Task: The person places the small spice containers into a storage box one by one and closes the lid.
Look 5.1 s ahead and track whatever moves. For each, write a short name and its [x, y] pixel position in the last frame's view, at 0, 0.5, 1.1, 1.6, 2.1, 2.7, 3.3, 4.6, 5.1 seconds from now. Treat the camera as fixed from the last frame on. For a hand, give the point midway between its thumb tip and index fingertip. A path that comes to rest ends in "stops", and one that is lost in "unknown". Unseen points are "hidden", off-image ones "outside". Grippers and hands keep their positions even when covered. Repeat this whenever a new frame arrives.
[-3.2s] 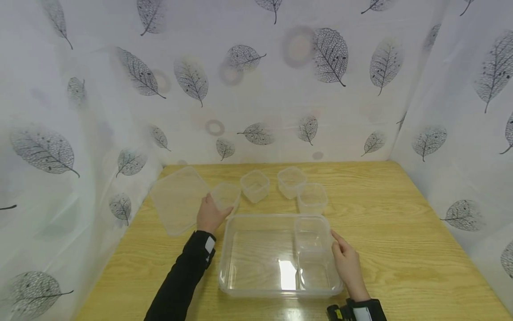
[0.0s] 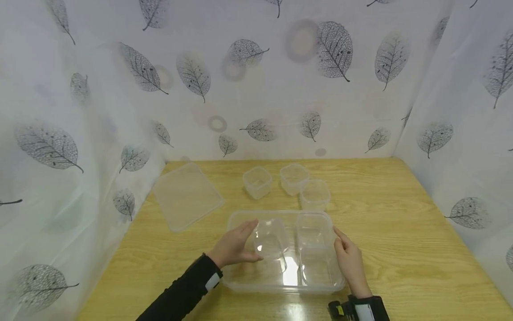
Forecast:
small clear plastic spice container: [271, 239] [271, 243] [271, 244] [273, 248] [277, 252] [280, 257] [281, 262] stops
left hand: [259, 241] [260, 243] [260, 243] [264, 242] [268, 250] [272, 256] [274, 261] [273, 262] [244, 229]

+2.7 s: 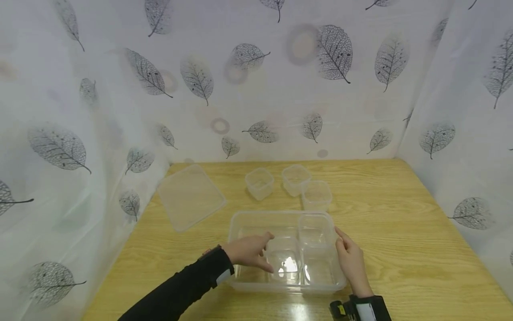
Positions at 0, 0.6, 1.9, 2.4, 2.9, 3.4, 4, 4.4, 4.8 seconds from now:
left hand: [274, 255] [275, 260] [274, 261] [246, 228] [233, 225] [231, 225] stops

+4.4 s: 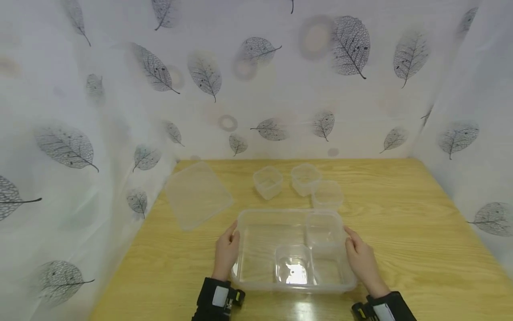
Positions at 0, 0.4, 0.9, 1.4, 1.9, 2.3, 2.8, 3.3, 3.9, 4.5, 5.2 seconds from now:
right hand: [346, 232] [345, 232] [343, 225] [344, 200] [333, 196] [328, 194] [323, 194] [325, 195] [328, 195] unknown

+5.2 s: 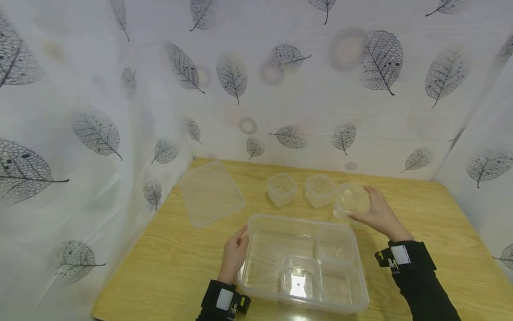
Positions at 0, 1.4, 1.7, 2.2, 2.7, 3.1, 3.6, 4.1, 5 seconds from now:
small clear plastic spice container: [351, 202] [313, 223] [307, 227] [303, 230] [300, 235] [302, 238] stops
right hand: [357, 200] [317, 223] [312, 226] [306, 228] [303, 233] [304, 236] stops

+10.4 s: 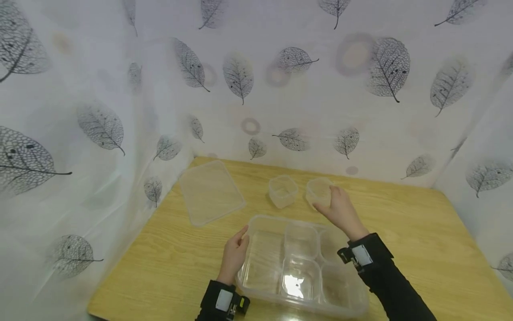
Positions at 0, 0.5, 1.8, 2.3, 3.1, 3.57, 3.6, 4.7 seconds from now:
right hand: [323, 194] [324, 183] [319, 196] [323, 196] stops

